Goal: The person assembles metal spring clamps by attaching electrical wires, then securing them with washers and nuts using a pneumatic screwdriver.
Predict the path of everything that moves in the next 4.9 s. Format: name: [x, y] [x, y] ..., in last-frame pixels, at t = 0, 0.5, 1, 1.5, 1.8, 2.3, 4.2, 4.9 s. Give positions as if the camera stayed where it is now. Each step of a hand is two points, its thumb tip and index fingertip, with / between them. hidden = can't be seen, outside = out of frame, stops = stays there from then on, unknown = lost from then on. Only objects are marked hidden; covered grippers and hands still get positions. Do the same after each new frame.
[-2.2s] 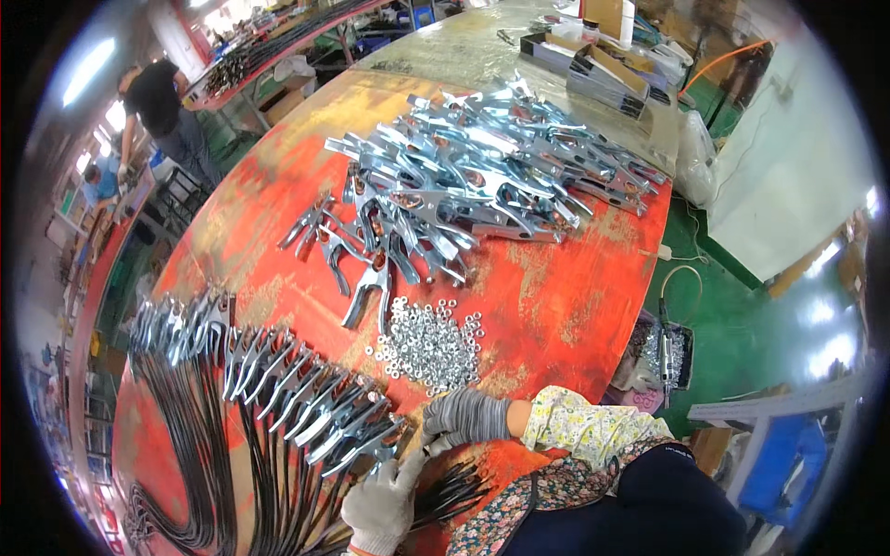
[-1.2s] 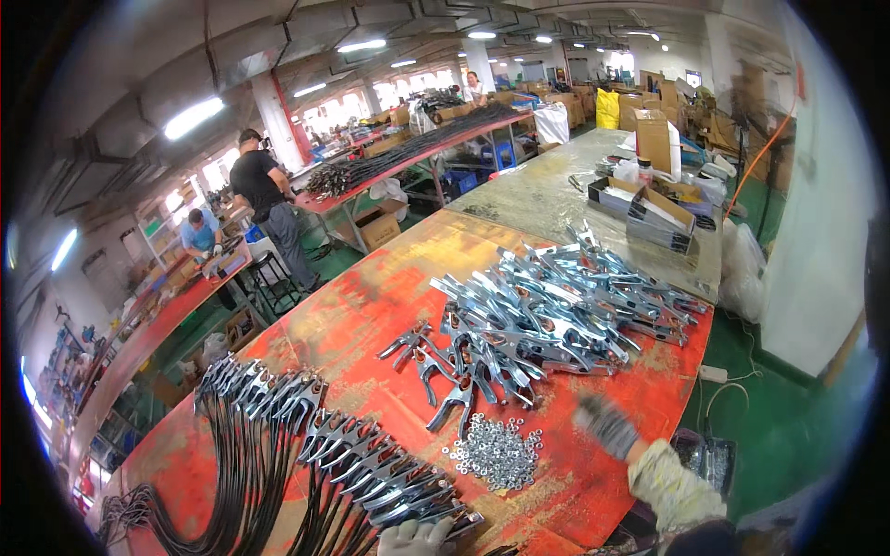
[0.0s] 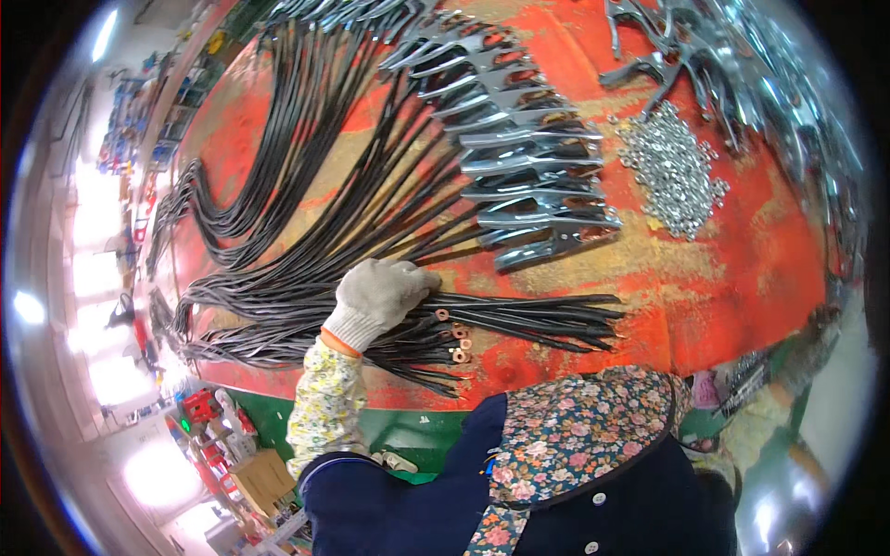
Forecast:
silver metal spring clamp: hidden [820, 285] [690, 330] [634, 312] [559, 321] [563, 296] [571, 261] [571, 248]
black wire with ring terminal: [396, 299] [453, 297] [473, 280] [464, 293] [455, 298] [450, 296] [455, 280] [457, 266]
left hand: [425, 288]/[431, 282] [481, 307]/[481, 292] [531, 289]/[537, 271] [518, 300]/[532, 283] [515, 318]/[539, 297] [490, 313]/[518, 280] [565, 282]/[606, 264] [564, 278]/[606, 260]
right hand: [820, 316]/[828, 305] [805, 316]/[813, 306] [707, 348]/[721, 310] [659, 329]/[669, 291] [596, 324]/[588, 293] [625, 302]/[608, 269] [627, 282]/[631, 257] [645, 307]/[638, 298]

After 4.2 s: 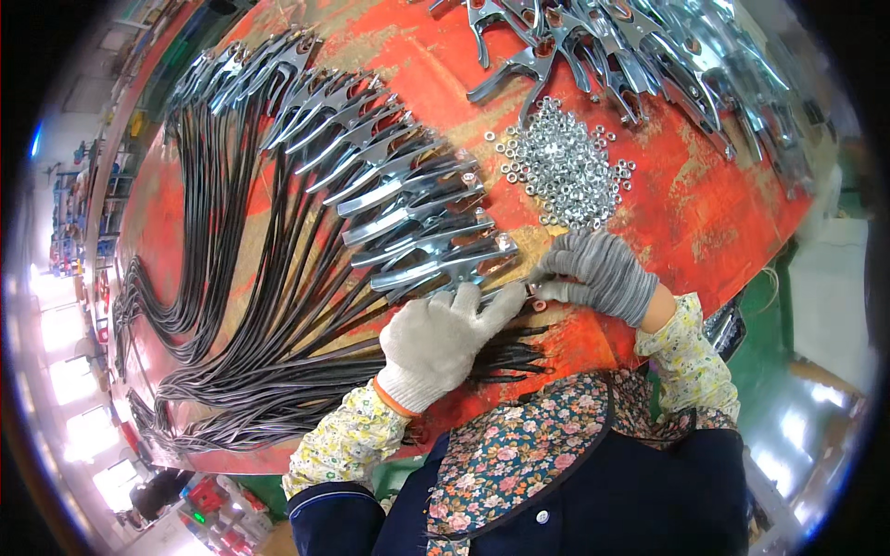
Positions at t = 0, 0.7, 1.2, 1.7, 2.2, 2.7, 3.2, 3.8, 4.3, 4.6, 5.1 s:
silver metal spring clamp: [473, 299] [467, 287] [456, 262] [461, 266] [456, 267] [459, 266] [462, 278] stops
silver metal spring clamp: hidden hidden hidden [718, 176] [729, 204] [702, 214] [714, 216] [688, 229] [703, 269] [545, 352] [466, 374]
black wire with ring terminal: [367, 346] [363, 335] hidden hidden hidden hidden [337, 330] stops
black wire with ring terminal: hidden hidden hidden hidden hidden hidden hidden [369, 366] [387, 359] [370, 360] [362, 373]
small silver nut: [533, 289] [529, 283] [507, 249] hidden hidden hidden hidden hidden hidden hidden hidden
left hand: [476, 318]/[513, 289] [474, 315]/[512, 286] [463, 282]/[472, 252] [468, 310]/[474, 278] [450, 296]/[431, 239] [453, 294]/[438, 255] [321, 325]/[312, 310] [384, 360]/[396, 339] [465, 351]/[470, 330] [437, 348]/[441, 334] [440, 373]/[456, 355]
right hand: [541, 300]/[541, 272] [564, 320]/[558, 311] [732, 157]/[745, 138] [720, 200]/[738, 188] [744, 240]/[742, 239] [721, 250]/[718, 243] [717, 254]/[726, 233] [708, 253]/[705, 229] [718, 288]/[708, 290] [573, 368]/[574, 324] [501, 377]/[482, 338]

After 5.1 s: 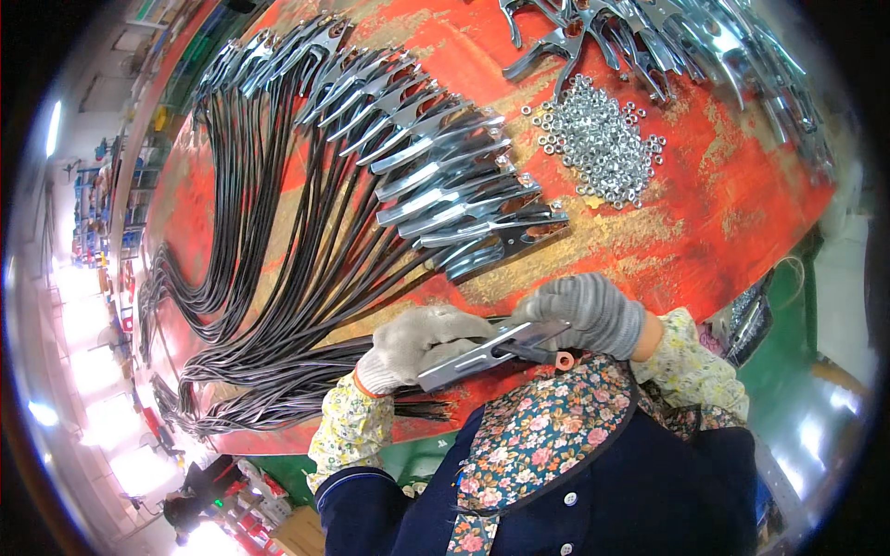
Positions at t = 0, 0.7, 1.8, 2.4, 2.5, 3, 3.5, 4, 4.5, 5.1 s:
silver metal spring clamp: [501, 349] [499, 314] [511, 274] [509, 273] [509, 273] [509, 270] [510, 243] [507, 235] [508, 265] [508, 265]
black wire with ring terminal: [396, 346] [396, 341] [397, 314] [397, 321] [396, 321] [393, 317] hidden hidden hidden [387, 314]
black wire with ring terminal: hidden hidden hidden hidden hidden hidden hidden hidden [407, 344] [428, 329]
small silver nut: hidden hidden [631, 210] [554, 271] [554, 271] [556, 270] hidden hidden hidden hidden
left hand: [475, 347]/[491, 329] [450, 343]/[453, 313] [499, 297]/[538, 261] [497, 299]/[540, 263] [497, 299]/[540, 263] [498, 300]/[539, 263] [493, 274]/[499, 233] [485, 276]/[484, 222] [487, 327]/[484, 321] [480, 323]/[497, 293]
right hand: [536, 353]/[518, 313] [558, 290]/[540, 274] [631, 213]/[638, 200] [570, 275]/[565, 259] [570, 279]/[566, 259] [585, 302]/[577, 279] [673, 222]/[667, 188] [801, 158]/[817, 155] [776, 152]/[780, 141] [756, 268]/[758, 258]

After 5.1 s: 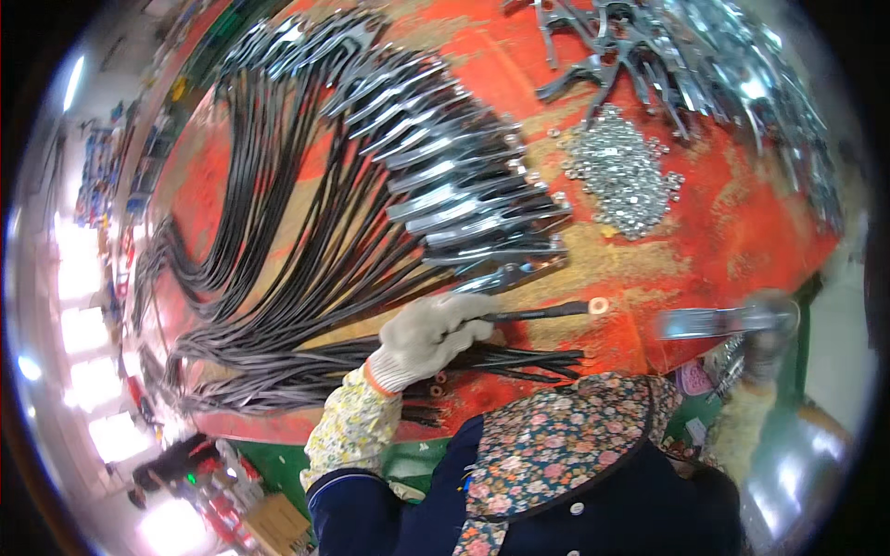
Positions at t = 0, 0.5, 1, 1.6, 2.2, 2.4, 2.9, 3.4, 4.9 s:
silver metal spring clamp: [723, 321] [575, 350] [530, 355] [522, 336] [528, 308] [530, 304] stops
black wire with ring terminal: [424, 328] [433, 340] [427, 344] [414, 345] [415, 332] stops
small silver nut: hidden hidden hidden hidden hidden [624, 238] [609, 274] [581, 296] [584, 294]
left hand: [475, 329]/[494, 302] [475, 354]/[493, 329] [485, 356]/[500, 331] [462, 355]/[482, 323] [523, 326]/[558, 300] [523, 320]/[560, 292] stops
right hand: [747, 307]/[750, 297] [626, 336]/[617, 316] [569, 350]/[559, 322] [594, 311]/[566, 308] [598, 294]/[581, 280] [627, 257]/[628, 237] [617, 280]/[617, 269] [591, 305]/[590, 290] [584, 316]/[587, 283]

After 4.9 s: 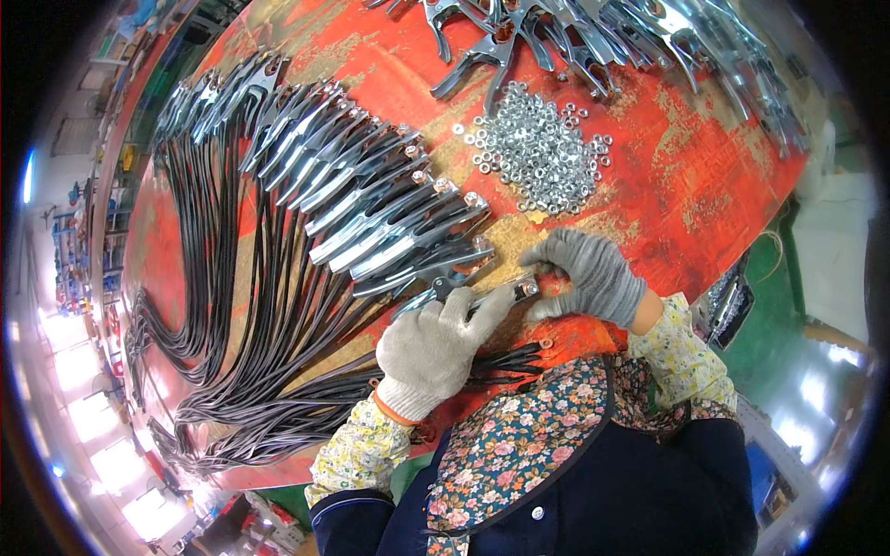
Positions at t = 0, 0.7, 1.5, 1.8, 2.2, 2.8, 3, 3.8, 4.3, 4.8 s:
silver metal spring clamp: hidden hidden hidden hidden hidden hidden hidden hidden [753, 104] [741, 119]
left hand: [473, 326]/[503, 288] [473, 321]/[502, 288] [469, 321]/[502, 285] [457, 328]/[486, 285] [463, 300]/[484, 266] [475, 275]/[493, 240] [478, 271]/[495, 236] [492, 276]/[509, 243] [459, 290]/[439, 251] [479, 295]/[469, 265]
right hand: [533, 308]/[531, 273] [584, 353]/[574, 341] [537, 287]/[533, 274] [513, 290]/[499, 279] [512, 279]/[511, 261] [500, 270]/[494, 253] [507, 276]/[497, 260] [528, 295]/[517, 271] [733, 132]/[746, 123] [740, 149]/[753, 148]

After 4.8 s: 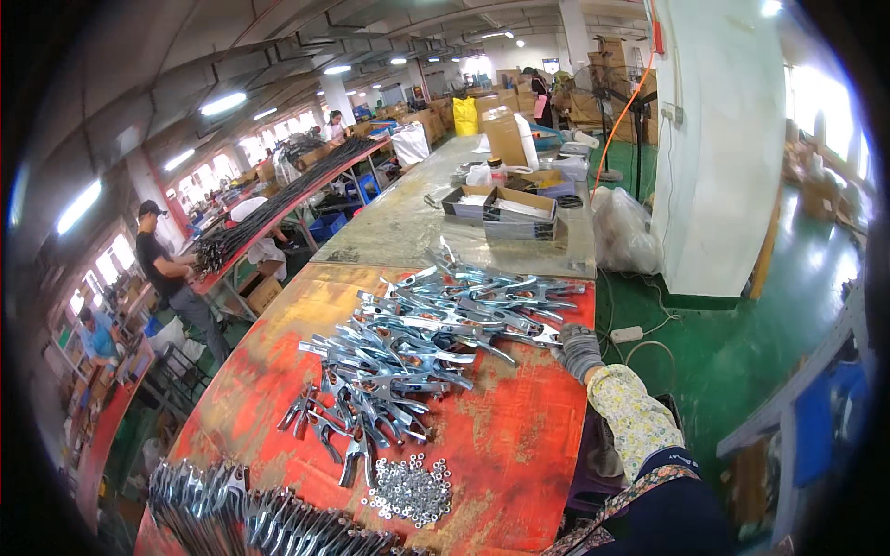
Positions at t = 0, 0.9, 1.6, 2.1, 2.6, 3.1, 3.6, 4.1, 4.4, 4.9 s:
silver metal spring clamp: [535, 334] hidden [525, 441] outside outside outside outside outside outside outside
right hand: [554, 349]/[562, 335] [457, 485]/[444, 470] [545, 437]/[541, 419] [521, 549]/[510, 526] outside outside outside outside outside [476, 512]/[473, 502]

